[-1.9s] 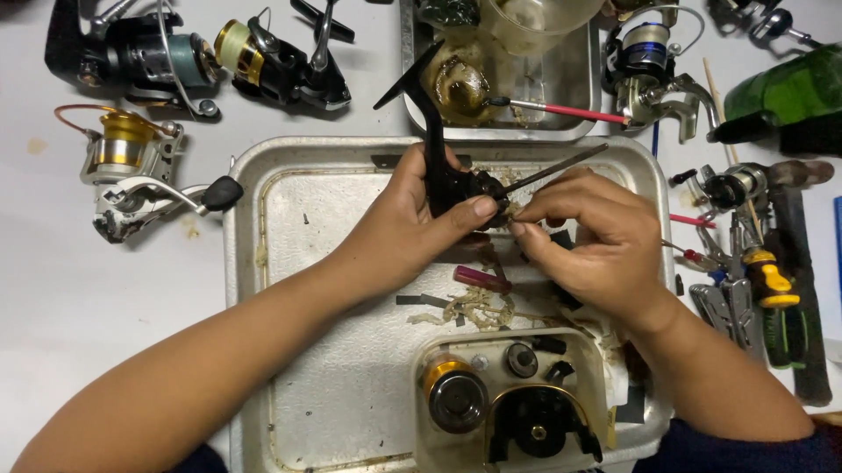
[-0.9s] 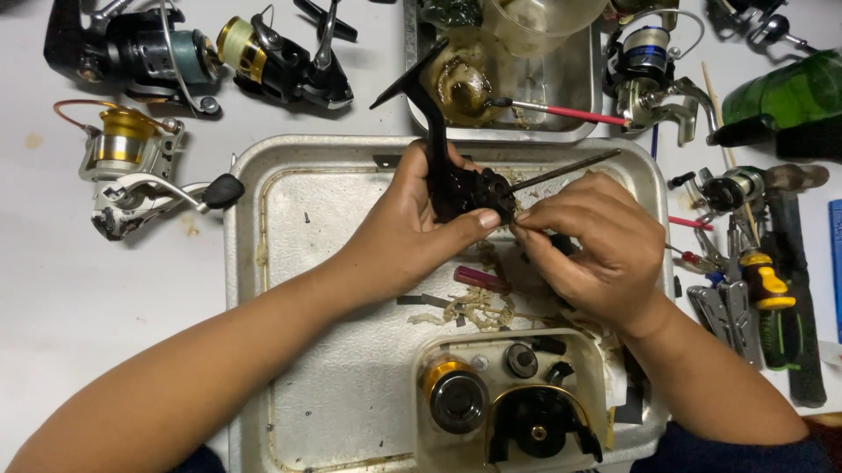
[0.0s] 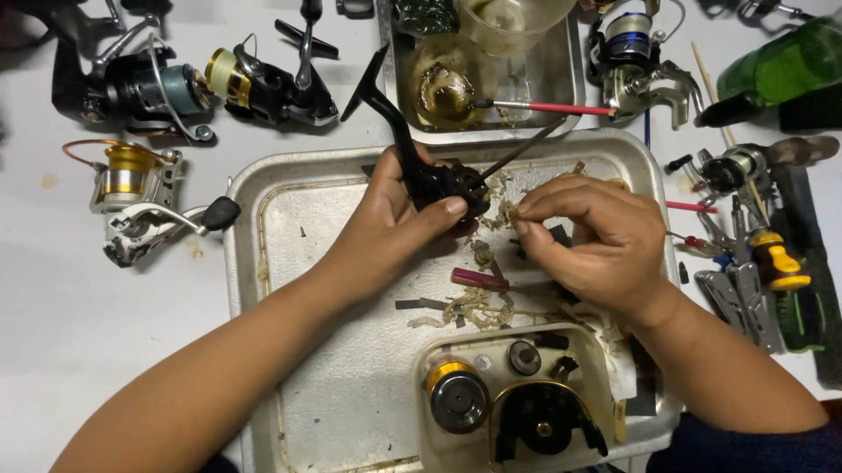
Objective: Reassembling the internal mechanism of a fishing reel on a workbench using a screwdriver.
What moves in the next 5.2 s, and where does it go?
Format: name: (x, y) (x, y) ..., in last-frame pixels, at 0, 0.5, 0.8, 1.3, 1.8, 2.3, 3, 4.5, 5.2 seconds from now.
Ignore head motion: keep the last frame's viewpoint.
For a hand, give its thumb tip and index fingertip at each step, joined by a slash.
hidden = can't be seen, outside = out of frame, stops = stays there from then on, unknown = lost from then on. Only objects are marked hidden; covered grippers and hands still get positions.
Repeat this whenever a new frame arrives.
black fishing reel body with shaft: (437, 181) (441, 183) (440, 185) (445, 194) (449, 201) (451, 201) (449, 200) (452, 206) (430, 179)
left hand: (463, 207)/(444, 170) (460, 209)/(442, 174) (460, 210)/(444, 177) (462, 220)/(450, 182) (470, 233)/(456, 184) (467, 226)/(459, 189) (465, 225)/(457, 185) (468, 230)/(463, 191) (446, 208)/(422, 142)
right hand: (515, 222)/(524, 216) (506, 221)/(501, 203) (511, 219)/(503, 212) (504, 222)/(501, 218) (509, 235)/(506, 230) (508, 240)/(528, 214) (516, 239)/(528, 209) (512, 239)/(527, 214) (595, 198)/(628, 176)

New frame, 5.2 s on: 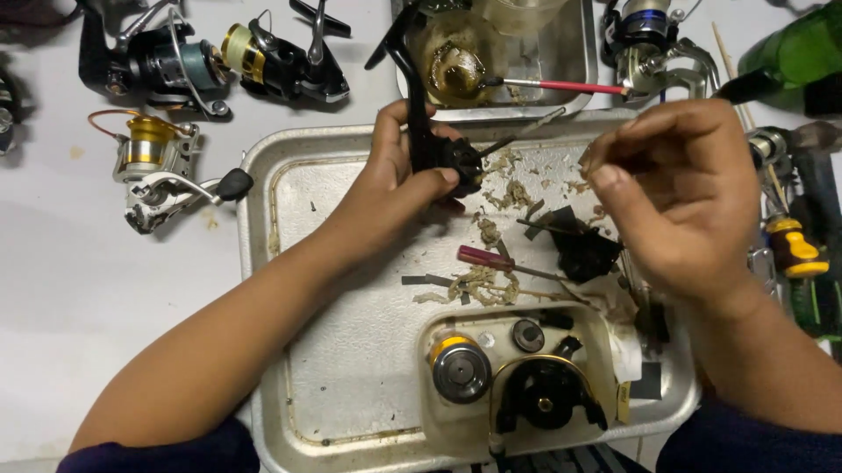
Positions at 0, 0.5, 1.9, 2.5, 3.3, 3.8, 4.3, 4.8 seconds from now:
black fishing reel body with shaft: (438, 150) (380, 166) (434, 122) (434, 125) (443, 128) (444, 124) (447, 130) (452, 130)
left hand: (453, 178)/(432, 114) (403, 195)/(390, 97) (415, 137)/(422, 70) (415, 140)/(421, 71) (431, 142)/(422, 74) (427, 136)/(421, 79) (432, 138)/(424, 78) (452, 148)/(429, 82)
right hand: (601, 167)/(634, 143) (662, 193)/(704, 160) (516, 244)/(507, 215) (707, 161)/(701, 163) (691, 220)/(689, 221) (524, 249)/(527, 226) (520, 249)/(515, 225) (523, 182)/(534, 173)

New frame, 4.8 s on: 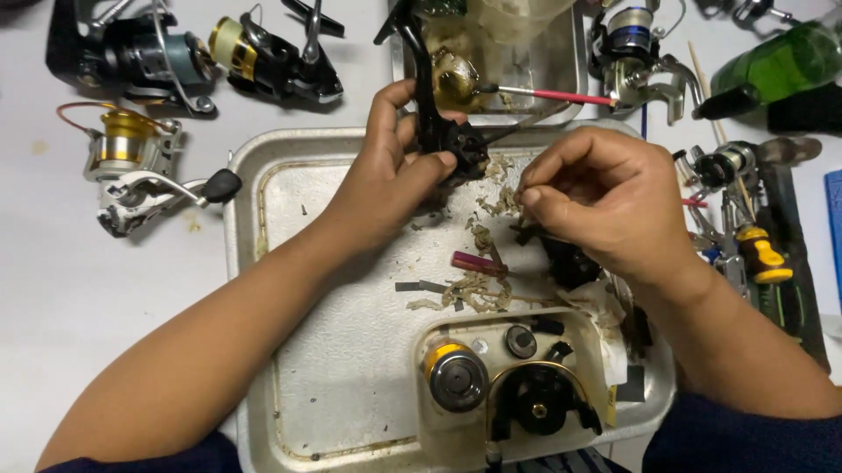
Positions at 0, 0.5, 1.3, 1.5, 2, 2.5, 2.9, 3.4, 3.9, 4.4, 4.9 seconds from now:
black fishing reel body with shaft: (450, 139) (446, 139) (452, 152) (454, 153) (458, 157) (461, 166) (464, 175) (468, 180) (472, 187) stops
left hand: (450, 158)/(426, 90) (448, 154)/(421, 90) (448, 161)/(439, 112) (449, 162)/(443, 114) (454, 163)/(443, 114) (460, 175)/(448, 129) (464, 182)/(455, 143) (468, 185)/(459, 146) (471, 194)/(464, 154) stops
right hand: (521, 194)/(533, 186) (519, 187)/(511, 174) (492, 186)/(489, 176) (492, 186)/(496, 177) (493, 185)/(492, 174) (491, 193)/(495, 179) (499, 199)/(499, 186) (507, 192)/(509, 182) (504, 208)/(508, 197) (504, 203)/(511, 195) (502, 210)/(515, 199)

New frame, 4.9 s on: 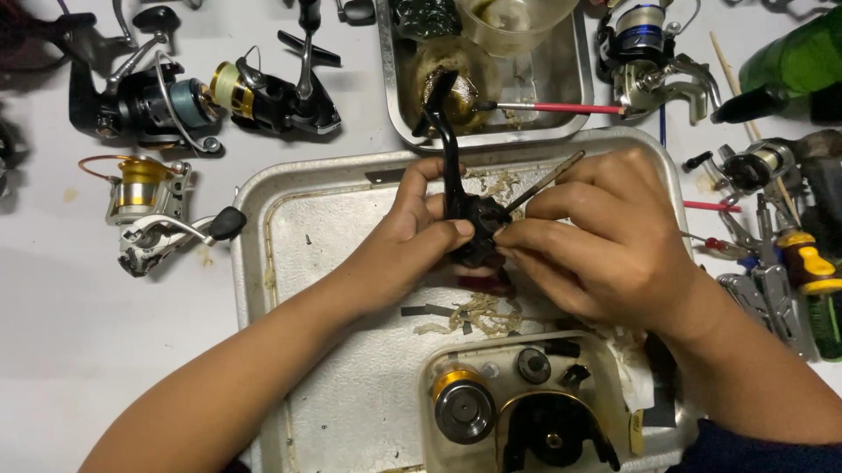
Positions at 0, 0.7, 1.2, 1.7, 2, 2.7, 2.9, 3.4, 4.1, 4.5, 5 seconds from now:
black fishing reel body with shaft: (471, 214) (470, 210) (465, 204) (466, 204) (462, 199) (464, 192) (452, 186) (442, 185) (424, 176) stops
small screwdriver with magenta handle: (507, 288) (507, 288) (507, 288) (507, 288) (507, 288) (507, 288) (507, 288) (507, 288) (507, 296) (510, 293) (740, 269)
left hand: (465, 224)/(459, 173) (465, 219)/(458, 171) (458, 216)/(453, 160) (460, 217)/(453, 163) (458, 212)/(449, 156) (466, 212)/(443, 148) (474, 214)/(443, 151) (455, 202)/(423, 157) (441, 202)/(399, 156) (445, 205)/(405, 157) (444, 201)/(405, 160)
right hand: (500, 240)/(512, 229) (504, 249)/(505, 229) (500, 241)/(510, 225) (504, 237)/(502, 233) (504, 237)/(507, 228) (505, 225)/(510, 193) (496, 222)/(499, 192) (547, 174)/(559, 155) (512, 308)/(517, 293) (509, 300)/(506, 285) (746, 280)/(765, 243)

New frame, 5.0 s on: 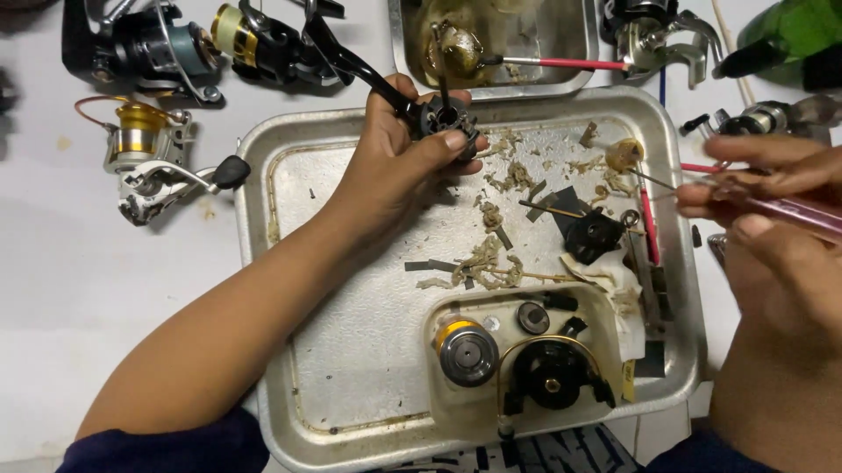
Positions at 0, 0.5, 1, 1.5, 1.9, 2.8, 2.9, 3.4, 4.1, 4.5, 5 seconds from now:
black fishing reel body with shaft: (434, 118) (435, 109) (433, 96) (440, 108) (441, 118) (444, 122) (444, 122) (445, 122) (444, 116) (433, 122) (436, 124)
small screwdriver with magenta handle: (743, 201) (695, 150) (592, 185) (595, 140) (546, 157) (513, 170) (512, 171) (512, 172) (509, 169) (497, 173) (497, 176)
left hand: (457, 141)/(418, 103) (458, 130)/(423, 99) (453, 113)/(419, 90) (471, 129)/(422, 95) (483, 153)/(418, 90) (491, 159)/(420, 93) (492, 161)/(422, 93) (489, 157)/(418, 89) (484, 147)/(417, 89) (471, 148)/(401, 93) (474, 152)/(407, 88)
right hand: (746, 217)/(766, 179) (719, 184)/(722, 143) (608, 247)/(572, 155) (604, 180)/(577, 98) (551, 168)/(543, 78) (514, 187)/(497, 132) (514, 185)/(496, 132) (513, 185)/(493, 132) (514, 176)/(496, 125) (499, 184)/(481, 138) (497, 182)/(479, 152)

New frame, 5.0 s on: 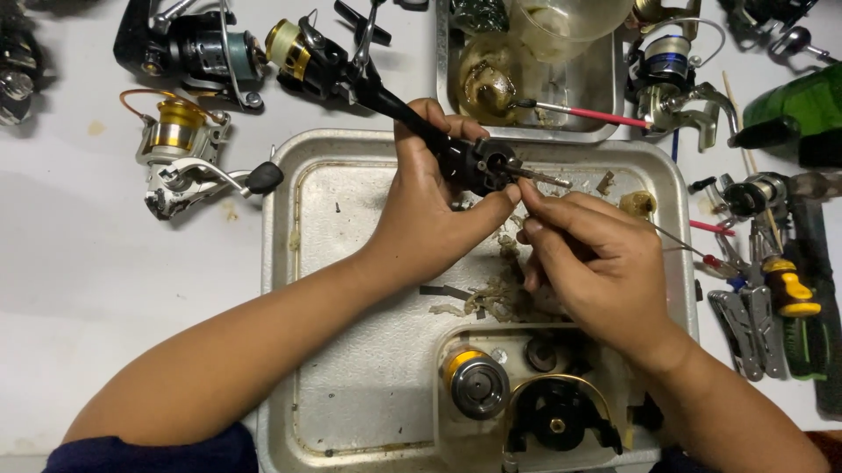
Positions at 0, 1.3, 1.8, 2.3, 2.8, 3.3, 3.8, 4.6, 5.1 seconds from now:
black fishing reel body with shaft: (476, 162) (476, 163) (475, 162) (483, 163) (481, 162) (473, 154) (473, 155) (490, 175) (498, 190)
small screwdriver with magenta handle: (535, 219) (546, 217) (543, 217) (548, 219) (546, 222) (568, 216) (590, 226) (580, 237) (644, 219)
left hand: (509, 192)/(453, 125) (510, 192)/(457, 131) (511, 191)/(456, 128) (514, 203)/(461, 134) (514, 200)/(462, 129) (506, 189)/(452, 122) (506, 190)/(452, 126) (516, 213)/(474, 145) (529, 233)/(494, 164)
right hand: (527, 223)/(514, 193) (541, 225)/(532, 189) (538, 223)/(525, 189) (546, 223)/(533, 189) (547, 228)/(534, 198) (565, 218)/(555, 188) (548, 217)/(546, 191) (536, 215)/(540, 205) (548, 211)/(541, 206)

